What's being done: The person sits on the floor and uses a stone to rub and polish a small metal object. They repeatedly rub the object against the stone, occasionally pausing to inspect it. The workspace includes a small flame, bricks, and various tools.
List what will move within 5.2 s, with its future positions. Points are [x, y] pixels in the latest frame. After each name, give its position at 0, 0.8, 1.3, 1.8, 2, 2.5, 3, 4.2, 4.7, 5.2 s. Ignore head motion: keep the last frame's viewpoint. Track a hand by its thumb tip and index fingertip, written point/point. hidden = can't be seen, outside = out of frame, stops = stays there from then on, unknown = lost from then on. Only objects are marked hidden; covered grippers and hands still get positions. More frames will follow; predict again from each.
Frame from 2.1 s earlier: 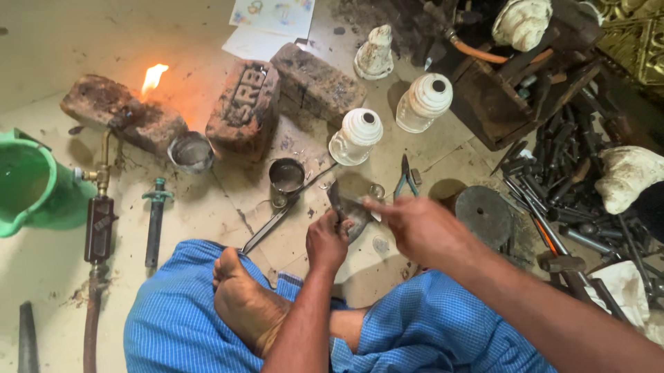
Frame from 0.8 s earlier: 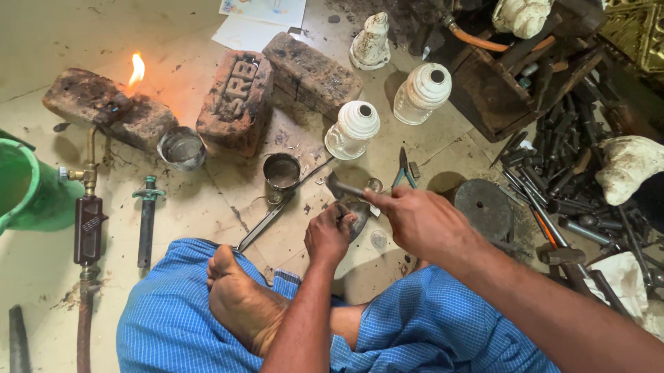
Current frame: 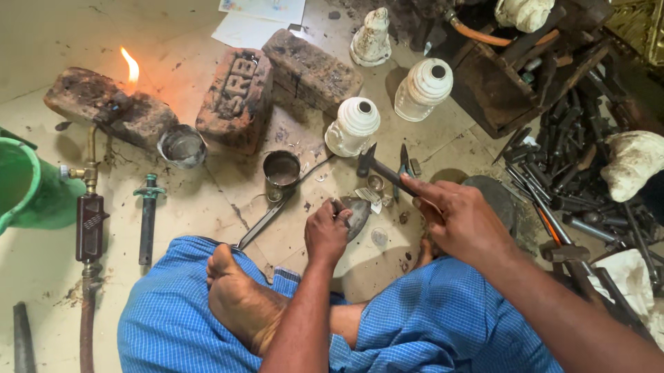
small hammer: [388, 173] [366, 203] [374, 176] [362, 194] [363, 183] [366, 170] [370, 167] [531, 196] hidden hidden
grey rubbing stone: [356, 217] [356, 217] [356, 217] [356, 217] [356, 217] [356, 217] [356, 217] [360, 212] [366, 220] [373, 230]
thin metal punch: [335, 211] [340, 213] [340, 212] [343, 211] [344, 208] [346, 203] [346, 205] [307, 246] stops
left hand: [348, 209]/[342, 210] [351, 211]/[343, 210] [353, 211]/[344, 210] [356, 213]/[348, 210] [356, 213]/[347, 212] [357, 213]/[344, 211] [358, 215]/[347, 212] [363, 241]/[344, 214] [352, 294]/[335, 261] [379, 260]/[356, 234]
right hand: [429, 214]/[402, 173] [404, 222]/[377, 195] [409, 213]/[389, 179] [400, 221]/[376, 190] [401, 221]/[374, 188] [401, 217]/[377, 186] [402, 217]/[381, 186] [532, 225]/[538, 209] [396, 268]/[376, 236] [402, 246]/[401, 235]

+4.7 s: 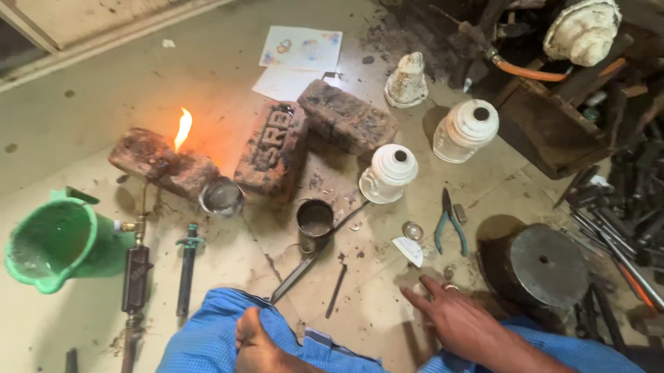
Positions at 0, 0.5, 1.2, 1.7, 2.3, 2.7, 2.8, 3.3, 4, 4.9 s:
grey rubbing stone: [391, 280] [399, 292] [387, 283] [379, 277] [378, 280] [370, 266] [378, 276] [384, 282] [376, 269] [377, 268]
left hand: [374, 365]/[354, 327] [405, 323]/[379, 292] [391, 316]/[376, 246] [392, 308]/[368, 244] [376, 279]/[375, 250] [375, 268]/[377, 251] [376, 267]/[377, 250] [384, 273]/[385, 254] [394, 301]/[368, 248] [373, 262]/[370, 255]
right hand: [428, 327]/[404, 290] [434, 301]/[432, 288] [436, 293]/[432, 265] [397, 285]/[399, 256] [397, 272]/[390, 262] [394, 276]/[377, 269] [399, 275]/[390, 273] [409, 272]/[402, 274] [393, 277]/[397, 266] [398, 279]/[386, 270]

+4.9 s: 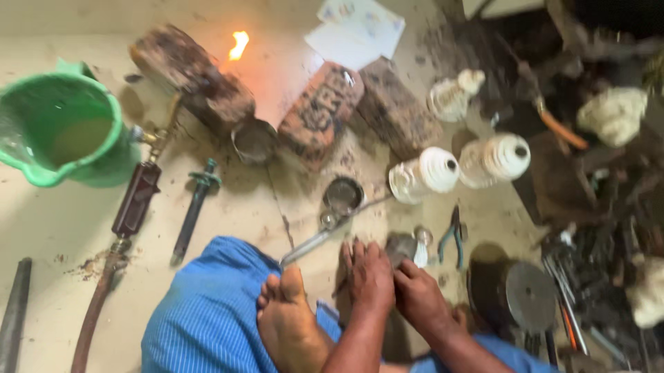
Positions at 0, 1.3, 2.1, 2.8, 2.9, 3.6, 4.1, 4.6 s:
grey rubbing stone: [400, 254] [400, 253] [395, 254] [407, 271] [404, 268] [394, 262] [393, 256] [394, 256]
small domed silver piece: hidden hidden [424, 253] [410, 249] [409, 248] [395, 245] hidden hidden
left hand: [381, 247]/[377, 239] [383, 252]/[381, 248] [384, 274]/[371, 233] [409, 294]/[382, 222] [405, 292]/[380, 221] [390, 292]/[386, 222] [378, 271]/[387, 221] [378, 255]/[387, 219]
right hand: [403, 268]/[394, 257] [412, 252]/[408, 246] [424, 259]/[418, 245] [408, 260]/[403, 241] [406, 266]/[402, 241] [397, 252]/[396, 239] [400, 245]/[396, 231] [402, 248]/[398, 238]

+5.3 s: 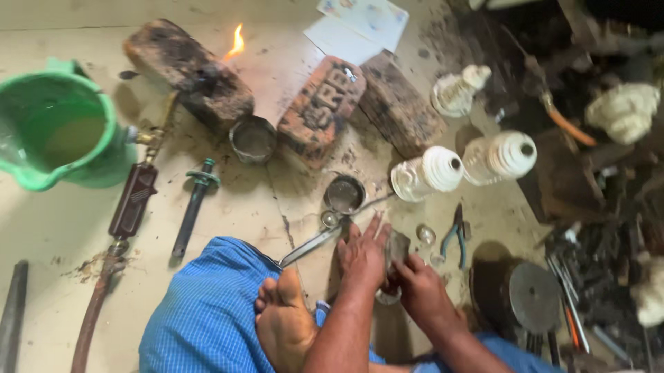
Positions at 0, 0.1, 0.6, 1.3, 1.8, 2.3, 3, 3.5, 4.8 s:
left hand: [377, 255]/[389, 221] [376, 262]/[387, 225] [379, 262]/[387, 218] [383, 275]/[386, 221] [381, 265]/[387, 221] [377, 264]/[386, 226] [379, 272]/[388, 219] [386, 290]/[388, 218] [381, 268]/[390, 224]
right hand: [400, 263]/[393, 248] [402, 260]/[398, 251] [398, 258]/[396, 252] [400, 266]/[392, 255] [395, 250]/[390, 247] [398, 264]/[394, 251] [400, 253]/[398, 243] [403, 255]/[413, 235] [401, 255]/[398, 249]

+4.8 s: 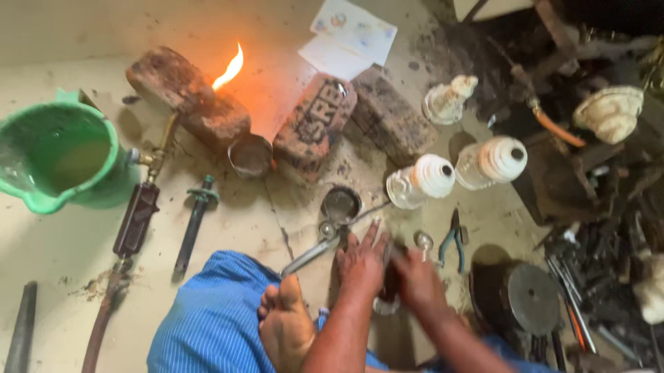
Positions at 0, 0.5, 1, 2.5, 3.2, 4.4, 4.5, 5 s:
grey rubbing stone: [390, 273] [391, 261] [391, 267] [391, 264] [394, 269] [390, 264] [393, 271] [393, 259]
left hand: [380, 273]/[385, 228] [383, 286]/[383, 222] [378, 282]/[388, 226] [386, 298]/[386, 224] [384, 277]/[389, 226] [376, 268]/[386, 231] [375, 267]/[386, 229] [379, 275]/[387, 230]
right hand: [398, 258]/[394, 252] [392, 268]/[386, 247] [388, 272]/[390, 265] [397, 265]/[396, 247] [403, 261]/[400, 250] [399, 256]/[399, 257] [394, 270]/[393, 262] [395, 262]/[395, 262]

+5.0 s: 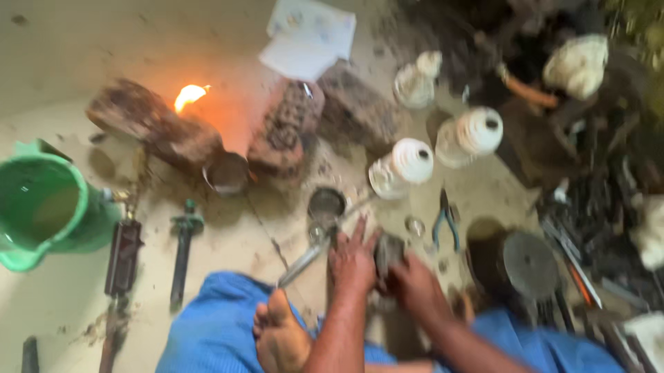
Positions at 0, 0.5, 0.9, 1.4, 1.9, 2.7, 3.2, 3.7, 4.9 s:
left hand: [377, 278]/[379, 232] [380, 287]/[378, 232] [379, 283]/[378, 231] [378, 276]/[376, 230] [380, 295]/[375, 232] [384, 300]/[375, 232] [385, 304]/[374, 230] [386, 302]/[374, 229] [385, 296]/[376, 229]
right hand: [390, 263]/[390, 264] [392, 252]/[396, 256] [392, 257]/[390, 261] [383, 277]/[388, 268] [385, 266]/[383, 263] [399, 265]/[396, 259] [414, 261]/[409, 250] [393, 265]/[397, 250] [396, 275]/[391, 264]

